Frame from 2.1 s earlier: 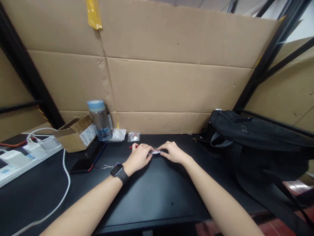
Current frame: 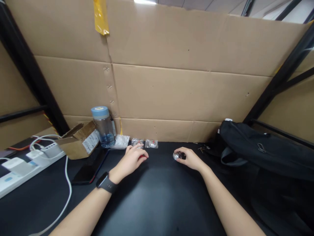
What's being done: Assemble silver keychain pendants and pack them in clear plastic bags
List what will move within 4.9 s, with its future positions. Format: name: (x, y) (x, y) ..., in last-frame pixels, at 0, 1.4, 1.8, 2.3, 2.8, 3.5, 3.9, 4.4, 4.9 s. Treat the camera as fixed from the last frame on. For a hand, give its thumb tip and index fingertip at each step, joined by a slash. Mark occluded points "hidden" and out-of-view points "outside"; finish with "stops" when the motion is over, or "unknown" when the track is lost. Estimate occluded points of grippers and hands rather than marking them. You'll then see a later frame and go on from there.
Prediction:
silver metal disc: (177, 155) (158, 161) (158, 160) (159, 164) (162, 173) stops
small clear plastic bag: hidden hidden hidden hidden hidden (120, 139) (131, 134) (120, 127) (119, 140)
small red peg: (147, 157) hidden (157, 163) (162, 169) (164, 171) stops
left hand: (145, 157)/(147, 159) (156, 161)/(158, 163) (156, 161)/(157, 163) (160, 169)/(162, 161) (147, 157)/(151, 155) (114, 141)/(115, 141) (128, 141)/(129, 143) (112, 137)/(113, 139) (114, 139)/(116, 140)
right hand: (177, 159)/(174, 153) (158, 171)/(160, 160) (161, 163)/(159, 165) (164, 166)/(163, 168) (167, 171)/(166, 174) (178, 154)/(177, 157) (178, 160)/(174, 155) stops

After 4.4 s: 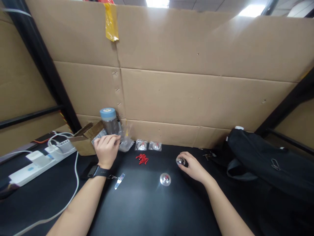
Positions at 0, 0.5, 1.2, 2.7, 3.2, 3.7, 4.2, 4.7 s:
silver metal disc: (180, 161) (179, 161) (180, 161) (162, 164) (160, 166) stops
small clear plastic bag: (125, 130) (124, 142) (164, 151) stops
left hand: (118, 139)/(119, 140) (120, 140)/(121, 141) (160, 159)/(165, 152) (160, 168)/(159, 169) stops
right hand: (181, 165)/(177, 160) (181, 166)/(177, 160) (181, 164)/(177, 161) (163, 171)/(165, 163) (160, 175)/(164, 167) stops

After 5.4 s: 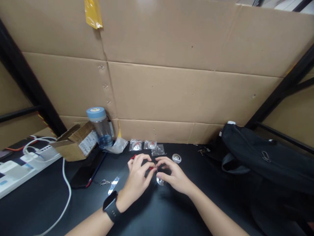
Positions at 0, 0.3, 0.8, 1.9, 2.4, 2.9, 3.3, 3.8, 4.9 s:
silver metal disc: (160, 180) (160, 180) (160, 180) (161, 179) (160, 171) (164, 161) (158, 164) (157, 164) (173, 156)
silver metal disc: (156, 167) (157, 167) (158, 172) (154, 175) (154, 170) (153, 160) (156, 164) (156, 164) (172, 155)
small red peg: hidden hidden hidden hidden hidden (166, 160) (160, 164) (160, 165) (177, 156)
left hand: (152, 167)/(155, 168) (153, 167)/(155, 168) (154, 167)/(156, 162) (153, 172)/(155, 175) (152, 168)/(153, 170) (151, 161)/(151, 162) (153, 163)/(153, 162) (155, 164)/(155, 163) (155, 168)/(158, 153)
right hand: (157, 176)/(158, 168) (161, 168)/(158, 169) (160, 172)/(159, 173) (164, 182)/(161, 179) (163, 170)/(161, 173) (168, 162)/(166, 162) (162, 165)/(160, 165) (159, 167)/(158, 157) (173, 161)/(171, 149)

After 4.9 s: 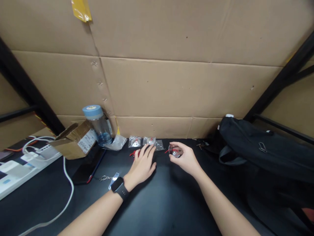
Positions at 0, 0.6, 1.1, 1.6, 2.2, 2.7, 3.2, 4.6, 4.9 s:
silver metal disc: (171, 151) (172, 164) (167, 164) (161, 165) (159, 160) (156, 156) (156, 159) (164, 145) (162, 140)
silver metal disc: (170, 150) (171, 165) (166, 164) (161, 165) hidden hidden hidden hidden hidden
small clear plastic bag: (158, 145) (159, 156) (157, 158) (157, 159) (156, 160) (156, 162) (156, 157) (163, 145) (162, 140)
left hand: (154, 163)/(157, 148) (159, 176)/(166, 169) (157, 177)/(167, 172) (156, 178)/(166, 172) (152, 178)/(164, 175) (148, 165)/(153, 161) (149, 161)/(150, 161) (139, 155)/(142, 148) (136, 160)/(138, 154)
right hand: (171, 156)/(170, 144) (174, 170)/(169, 163) (166, 170)/(166, 164) (164, 166)/(165, 164) (161, 159)/(162, 157) (166, 159)/(163, 156) (163, 159)/(163, 160) (166, 147)/(165, 145) (165, 141)/(166, 140)

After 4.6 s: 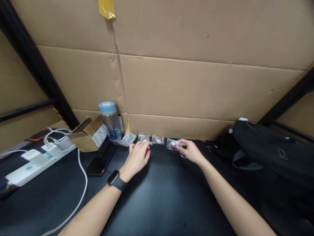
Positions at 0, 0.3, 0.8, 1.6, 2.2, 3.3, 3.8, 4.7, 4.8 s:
silver metal disc: (183, 155) (183, 155) (183, 155) (183, 153) (183, 153) (184, 153) (184, 151) (166, 161) (166, 159)
small red peg: hidden hidden hidden (158, 157) (158, 158) (162, 162) (163, 164) hidden hidden
left hand: (149, 153)/(153, 146) (145, 157)/(148, 152) (149, 155)/(150, 157) (157, 156)/(159, 155) (158, 157)/(158, 158) (161, 162)/(160, 162) (162, 163)/(161, 164) (167, 160)/(168, 160) (166, 160)/(168, 160)
right hand: (176, 147)/(174, 145) (173, 140)/(174, 139) (184, 156)/(182, 145) (185, 157)/(182, 148) (186, 158)/(182, 152) (185, 156)/(182, 153) (186, 152)/(184, 148) (168, 168)/(169, 156) (168, 168)/(168, 156)

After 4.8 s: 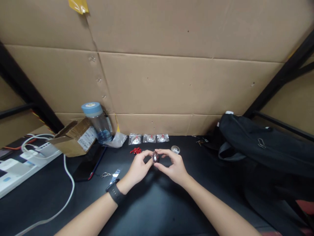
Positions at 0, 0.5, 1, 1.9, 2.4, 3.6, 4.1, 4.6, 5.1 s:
silver metal disc: (156, 157) (155, 159) (154, 160) (156, 169) stops
silver metal disc: (175, 149) (175, 149) (175, 149) (175, 149) (174, 150) (173, 149) (154, 160) stops
small red peg: hidden hidden hidden hidden hidden (151, 155) (153, 156) (155, 158) (158, 159)
left hand: (156, 158)/(158, 158) (155, 160)/(156, 161) (157, 161)/(157, 162) (137, 153)/(141, 148) (139, 156)/(138, 155) (149, 156)/(151, 156) (154, 158)/(156, 161) (155, 160)/(157, 162) (154, 161)/(156, 162)
right hand: (157, 165)/(157, 154) (156, 166)/(157, 160) (160, 161)/(156, 162) (162, 164)/(161, 164) (176, 152)/(175, 144) (174, 155)/(173, 147) (155, 168)/(157, 157) (155, 169)/(157, 158) (157, 164)/(158, 159)

